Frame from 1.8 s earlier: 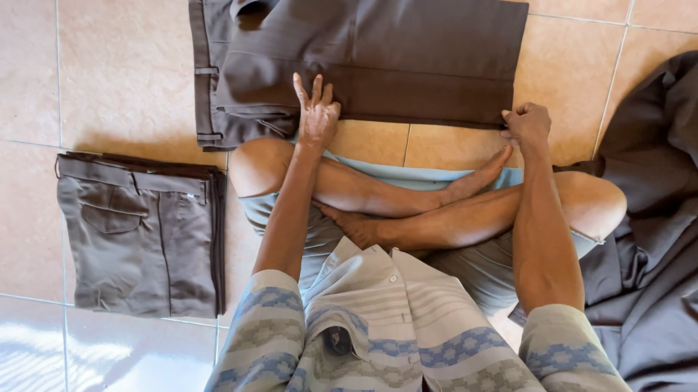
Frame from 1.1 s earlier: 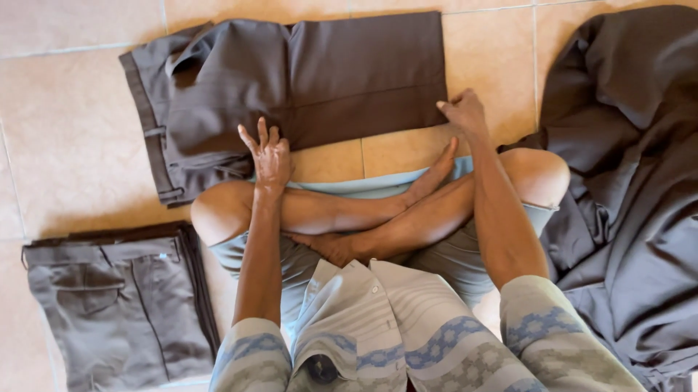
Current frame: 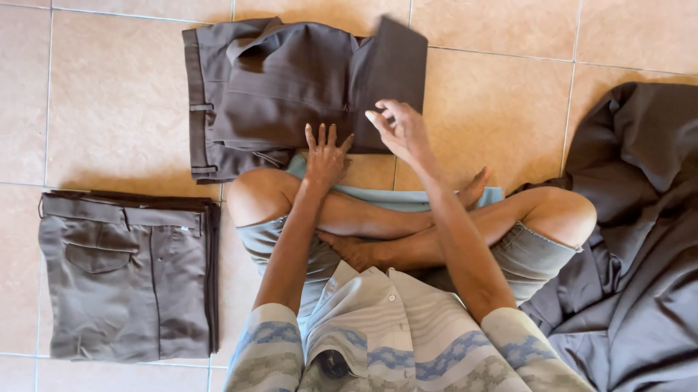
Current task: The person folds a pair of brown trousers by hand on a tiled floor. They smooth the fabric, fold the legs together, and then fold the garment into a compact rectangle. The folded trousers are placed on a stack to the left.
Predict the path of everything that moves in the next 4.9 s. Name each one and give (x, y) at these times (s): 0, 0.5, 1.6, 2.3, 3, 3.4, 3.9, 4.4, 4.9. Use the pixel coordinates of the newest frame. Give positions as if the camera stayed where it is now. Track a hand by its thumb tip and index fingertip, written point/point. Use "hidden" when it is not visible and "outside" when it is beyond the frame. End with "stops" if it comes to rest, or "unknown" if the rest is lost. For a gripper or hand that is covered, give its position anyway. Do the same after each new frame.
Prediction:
brown trousers: (305, 93) (302, 94) (366, 108) (362, 107) (359, 124) (358, 125) (358, 123) (361, 119) (365, 124)
left hand: (348, 162)/(351, 139) (351, 163)/(352, 142) (337, 142)/(305, 114) (329, 137)/(313, 116) (323, 127)/(315, 128) (332, 80)/(334, 65) (332, 64)/(334, 66) (349, 75)/(358, 70) (381, 95)/(385, 84)
right hand: (383, 113)/(385, 102) (412, 112)/(422, 111) (469, 126)/(490, 119) (418, 142)/(424, 119) (369, 172)/(378, 148) (363, 170)/(370, 139) stops

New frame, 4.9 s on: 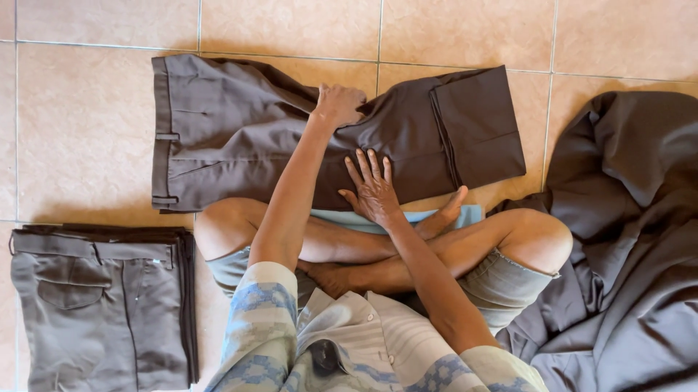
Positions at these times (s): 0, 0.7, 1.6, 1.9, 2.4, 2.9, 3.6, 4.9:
brown trousers: (344, 144) (340, 142) (313, 116) (310, 116) (312, 121) (304, 115) (274, 120) (330, 122)
left hand: (359, 113)/(363, 101) (335, 78)/(340, 59) (298, 143)/(267, 115) (325, 179)/(298, 141) (317, 175)/(320, 176) (327, 174)/(330, 177) (343, 188)/(337, 179) (350, 155)/(343, 152)
right hand: (339, 193)/(345, 160) (340, 190)/(347, 158) (398, 147)/(430, 138) (433, 146)/(441, 144) (470, 134)/(474, 128) (476, 131)/(479, 126) (414, 124)/(424, 121) (477, 135)/(486, 143)

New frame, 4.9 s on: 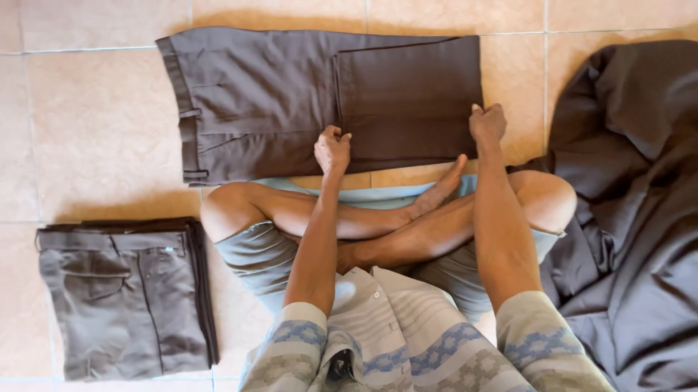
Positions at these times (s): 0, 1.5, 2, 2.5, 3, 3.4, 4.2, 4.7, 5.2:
brown trousers: (327, 103) (286, 103) (332, 96) (318, 98) (333, 100) (321, 98) (325, 102) (321, 97) (319, 93)
left hand: (349, 135)/(342, 132) (301, 135)/(292, 139) (326, 113)/(318, 111) (261, 141)/(257, 142) (276, 142)/(264, 140) (298, 126)/(274, 103) (300, 128)/(275, 107) (297, 127)/(271, 106) (305, 140)/(266, 122)
right hand: (476, 104)/(486, 112) (376, 123)/(387, 120) (430, 109)/(430, 119) (383, 117)/(395, 119) (398, 115)/(412, 116) (311, 141)/(316, 110) (342, 73)/(351, 44) (348, 134)/(365, 102) (348, 150)/(366, 117)

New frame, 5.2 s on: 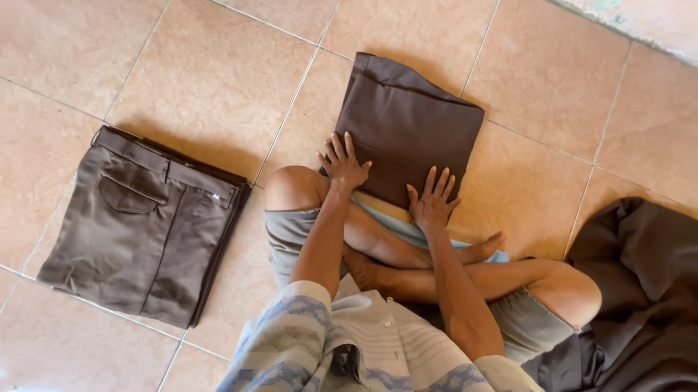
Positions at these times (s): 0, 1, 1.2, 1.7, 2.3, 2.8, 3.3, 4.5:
brown trousers: (404, 131) (406, 133) (412, 130) (431, 146) (423, 122) (419, 136) (421, 137) (445, 146)
left hand: (370, 163)/(346, 133) (346, 156)/(330, 149) (357, 156)/(345, 143) (407, 213)/(385, 195) (390, 206)/(381, 182) (383, 186)/(375, 188) (373, 174)/(360, 169) (361, 157)/(355, 153)
right hand: (407, 186)/(434, 167) (408, 184)/(434, 167) (411, 176)/(433, 165) (387, 149)/(393, 144) (485, 140)/(494, 123) (455, 193)/(470, 196) (488, 180)/(505, 178) (462, 213)/(478, 208)

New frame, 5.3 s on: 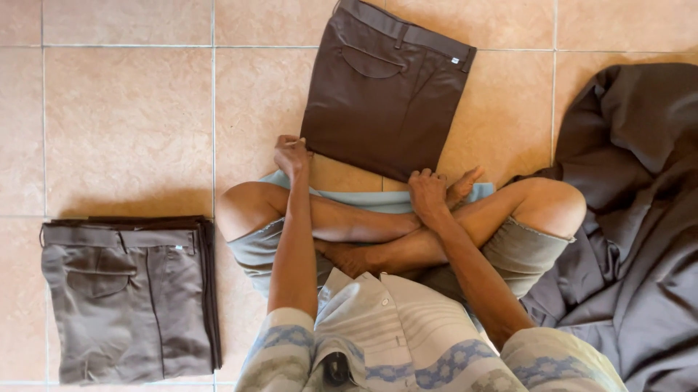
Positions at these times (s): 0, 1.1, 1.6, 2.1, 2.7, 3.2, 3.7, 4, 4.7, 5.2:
brown trousers: (384, 96) (341, 83) (351, 107) stops
left hand: (305, 140)/(300, 144) (344, 154)/(318, 131) (336, 145)/(300, 119) (343, 157)/(300, 124) (343, 156)/(300, 124) (346, 155)/(305, 122) (345, 139)/(304, 108) (340, 136)/(302, 109) (348, 148)/(304, 118) (348, 148)/(303, 120)
right hand: (418, 187)/(418, 184) (424, 99)/(441, 92) (413, 144)/(425, 152) (356, 146)/(372, 113) (385, 143)/(404, 117) (409, 136)/(434, 126) (373, 142)/(394, 113) (381, 140)/(403, 113) (389, 137)/(412, 109) (385, 138)/(403, 111)

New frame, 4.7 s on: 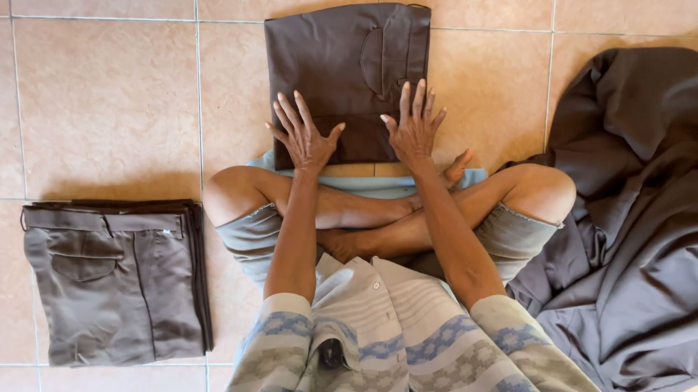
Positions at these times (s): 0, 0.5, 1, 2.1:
left hand: (342, 126)/(295, 93) (342, 126)/(295, 95) (346, 131)/(302, 97) (309, 117)/(276, 107)
right hand: (384, 115)/(408, 85) (380, 116)/(400, 88) (400, 110)/(427, 93) (399, 112)/(422, 96)

